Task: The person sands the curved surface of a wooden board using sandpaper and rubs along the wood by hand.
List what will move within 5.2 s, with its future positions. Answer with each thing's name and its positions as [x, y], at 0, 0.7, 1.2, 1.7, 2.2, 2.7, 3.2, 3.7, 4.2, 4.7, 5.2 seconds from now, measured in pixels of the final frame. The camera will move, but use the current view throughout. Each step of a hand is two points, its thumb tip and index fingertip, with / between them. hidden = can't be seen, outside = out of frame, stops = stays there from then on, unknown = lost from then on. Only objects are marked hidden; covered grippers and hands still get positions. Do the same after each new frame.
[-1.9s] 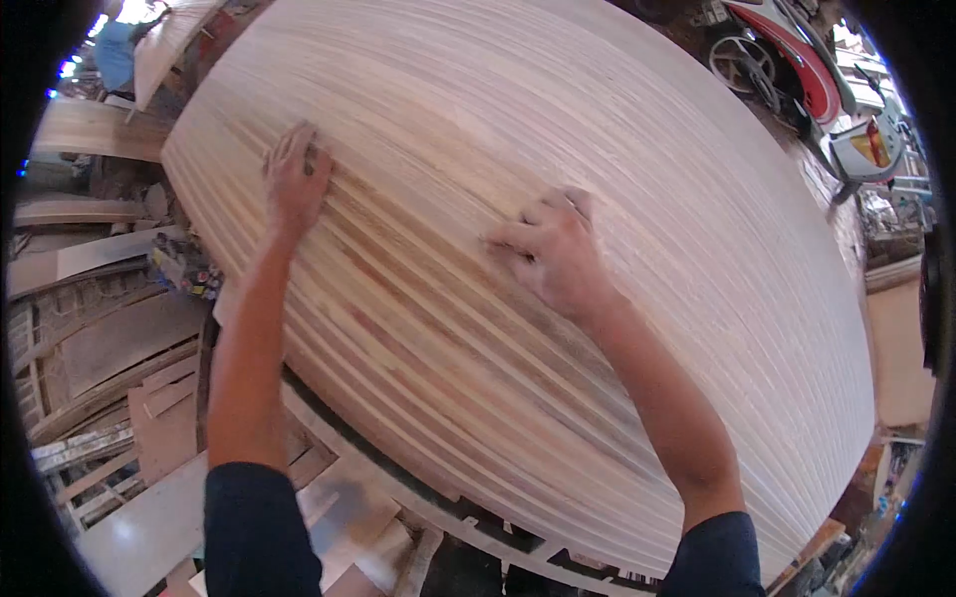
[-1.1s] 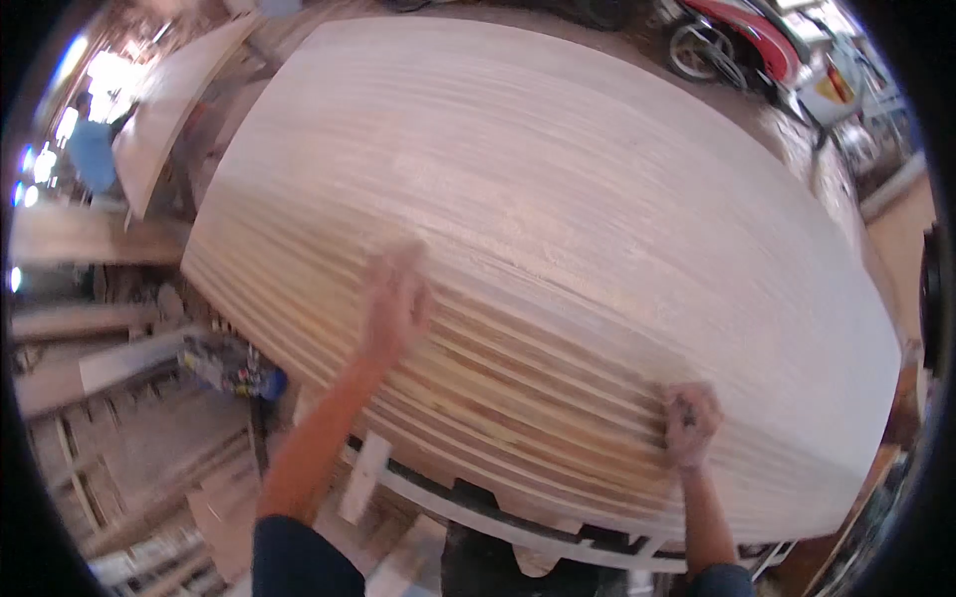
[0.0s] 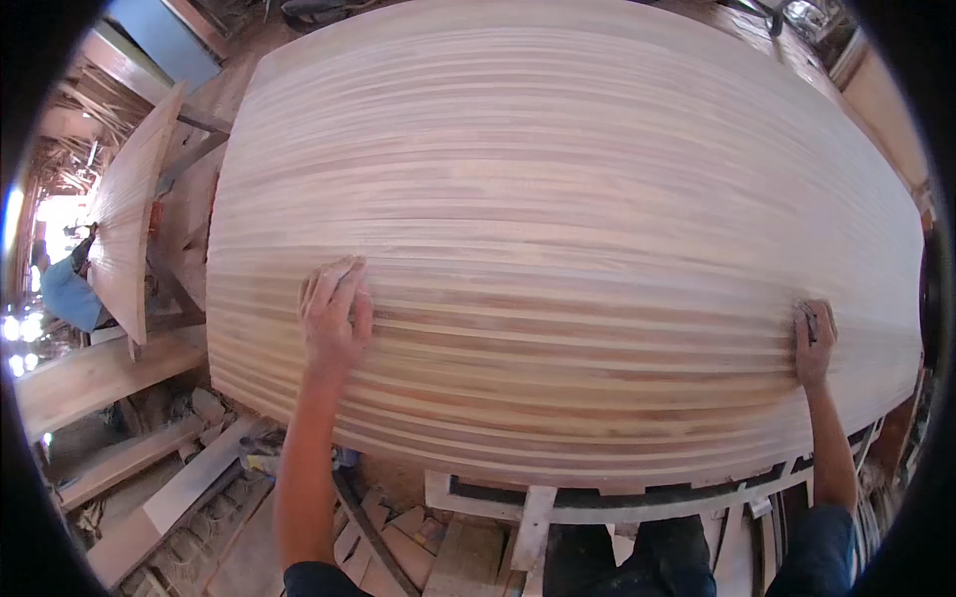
folded piece of sandpaper: [810, 324] [817, 318] [817, 321] [830, 317] [841, 320] [695, 395] [704, 400] [701, 396] [444, 389] [350, 408] [283, 369]
left hand: [358, 288]/[360, 261] [225, 276]/[219, 263] [217, 274]/[201, 269] [257, 337]/[232, 329] [270, 343]/[246, 332] [276, 362]/[268, 335] [303, 356]/[303, 335] [304, 359]/[310, 336] [330, 381]/[326, 329] [325, 391]/[336, 383] [268, 395]/[296, 404]
right hand: [804, 312]/[804, 308] [812, 315]/[819, 300] [815, 309]/[820, 297] [825, 309]/[829, 296] [843, 310]/[847, 298] [679, 382]/[706, 362] [717, 403]/[738, 390] [719, 390]/[750, 400] [458, 385]/[484, 366] [344, 438]/[378, 394] [270, 369]/[290, 350]

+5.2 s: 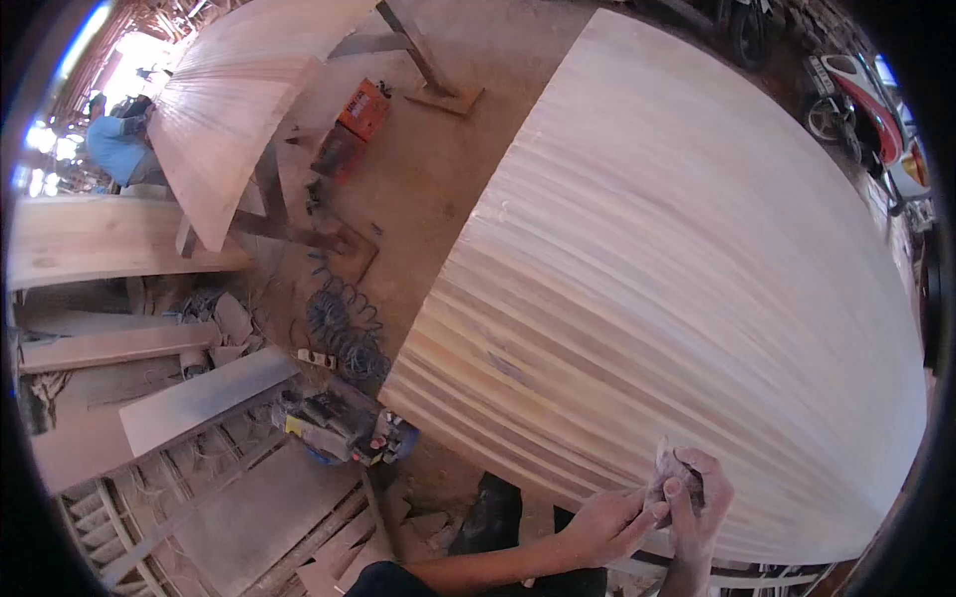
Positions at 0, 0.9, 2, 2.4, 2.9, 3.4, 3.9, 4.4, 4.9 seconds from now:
folded piece of sandpaper: [674, 478] [524, 322] [540, 284] [512, 261] [555, 285] [517, 272] [486, 256] [499, 263] [493, 253]
left hand: [657, 507]/[650, 507] [522, 350]/[518, 345] [461, 280]/[443, 266] [462, 281]/[445, 267] [461, 280]/[442, 270] [461, 285]/[441, 275] stops
right hand: [665, 479]/[677, 455] [510, 286]/[528, 275] [538, 286]/[520, 267] [506, 263]/[494, 251] [534, 278]/[533, 268] [509, 276]/[499, 259] [489, 258]/[468, 242] [508, 269]/[487, 252] [485, 254]/[472, 241]

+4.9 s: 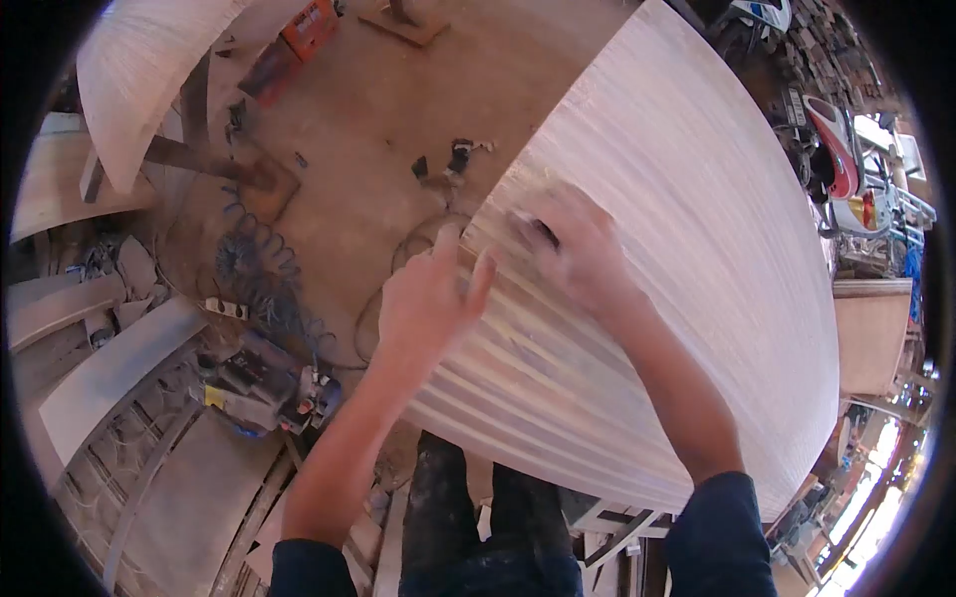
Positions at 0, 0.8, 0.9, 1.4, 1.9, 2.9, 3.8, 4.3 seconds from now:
folded piece of sandpaper: [539, 228] [518, 211] [580, 274] [609, 292] [610, 281] [524, 214] [512, 210] [585, 395]
left hand: [490, 258]/[452, 246] [494, 256]/[460, 238] [492, 255]/[460, 238] [490, 253]/[462, 237] [491, 255]/[457, 239] [492, 253]/[459, 243] [492, 256]/[457, 242] [611, 412]/[604, 371]
right hand: [527, 227]/[516, 210] [529, 223]/[514, 203] [577, 275]/[563, 253] [603, 289]/[593, 271] [582, 271]/[577, 255] [515, 218]/[508, 208] [522, 223]/[505, 201] [574, 401]/[608, 361]

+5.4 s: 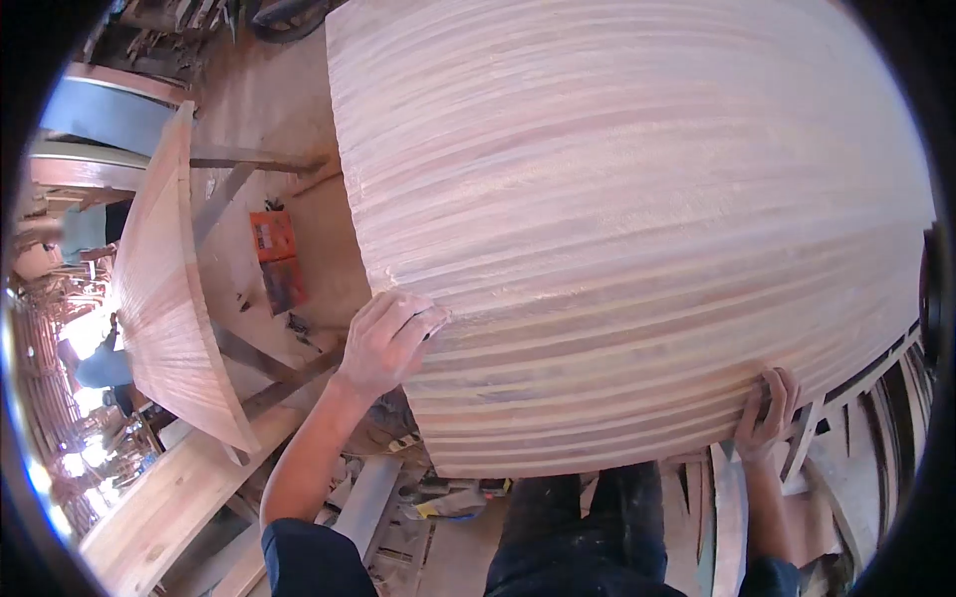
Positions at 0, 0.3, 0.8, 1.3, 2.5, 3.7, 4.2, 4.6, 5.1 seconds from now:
folded piece of sandpaper: [418, 313] [423, 319] [430, 316] [641, 269] [731, 250] [877, 219] [834, 241] [881, 221] [874, 223]
left hand: [435, 329]/[442, 313] [436, 325]/[440, 314] [440, 324]/[444, 315] [640, 296]/[660, 270] [727, 265]/[742, 255] [882, 232]/[876, 224] [837, 240]/[839, 236] [887, 232]/[881, 223] [885, 233]/[880, 224]
right hand: [760, 390]/[769, 370] [763, 393]/[767, 375] [762, 400]/[769, 382] [758, 398]/[765, 378] [756, 397]/[778, 375] [760, 409]/[785, 381] [814, 439]/[832, 430] [813, 426]/[828, 418] [813, 424]/[827, 413]

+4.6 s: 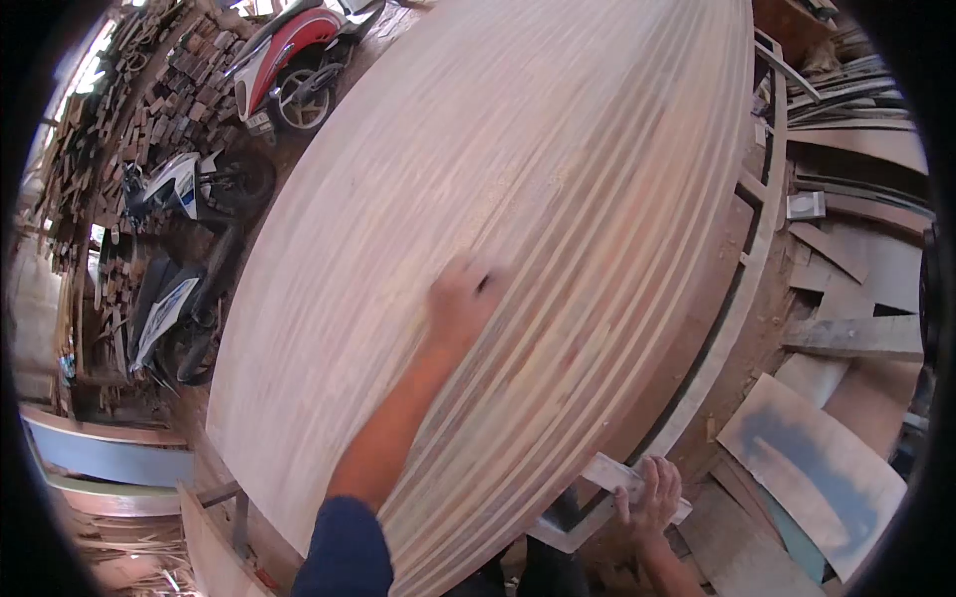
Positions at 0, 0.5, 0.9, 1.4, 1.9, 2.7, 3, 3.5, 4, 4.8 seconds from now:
folded piece of sandpaper: [484, 282] [471, 305] [475, 295] [437, 357] [366, 478] [354, 497] [388, 434] [341, 520] [345, 509] [315, 553]
left hand: [505, 274]/[496, 272] [504, 279]/[496, 276] [496, 292]/[489, 290] [453, 359]/[446, 354] [378, 473]/[375, 470] [360, 494]/[361, 488] [395, 433]/[397, 423] [341, 516]/[345, 513] [345, 504]/[353, 502] [320, 551]/[324, 551]
right hand: [621, 490]/[652, 460] [620, 488]/[643, 459] [621, 492]/[643, 464] [616, 496]/[641, 466] [618, 493]/[645, 468] [622, 488]/[649, 469] [623, 488]/[647, 472] [624, 485]/[652, 468] [625, 484]/[654, 464] [636, 477]/[662, 454]

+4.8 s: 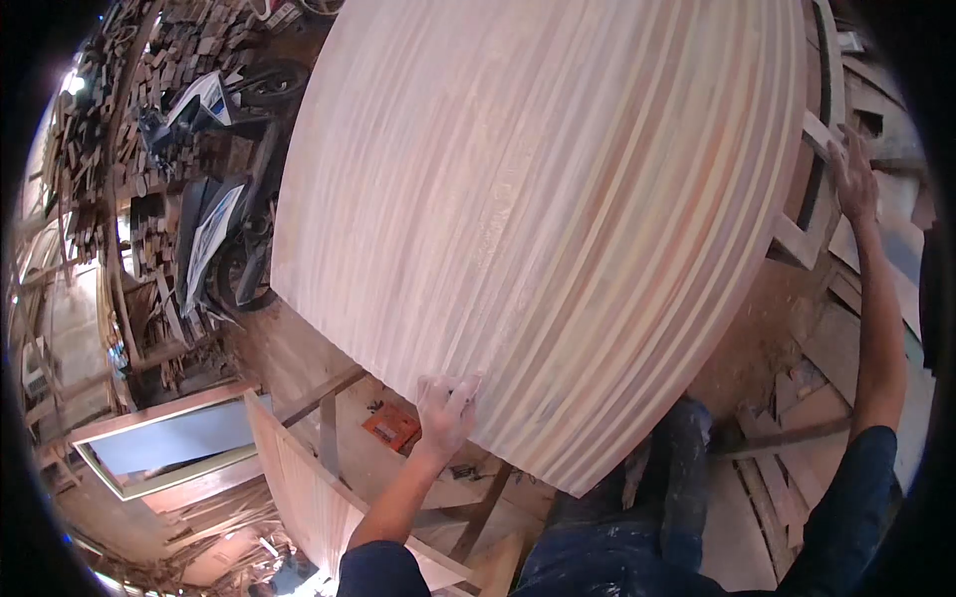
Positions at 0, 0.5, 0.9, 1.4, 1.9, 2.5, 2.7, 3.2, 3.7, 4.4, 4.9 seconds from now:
folded piece of sandpaper: [462, 391] [489, 343] outside outside [627, 3] outside outside hidden outside hidden hidden
left hand: [470, 387]/[479, 378] [496, 336]/[501, 320] outside outside [639, 2]/outside outside unknown

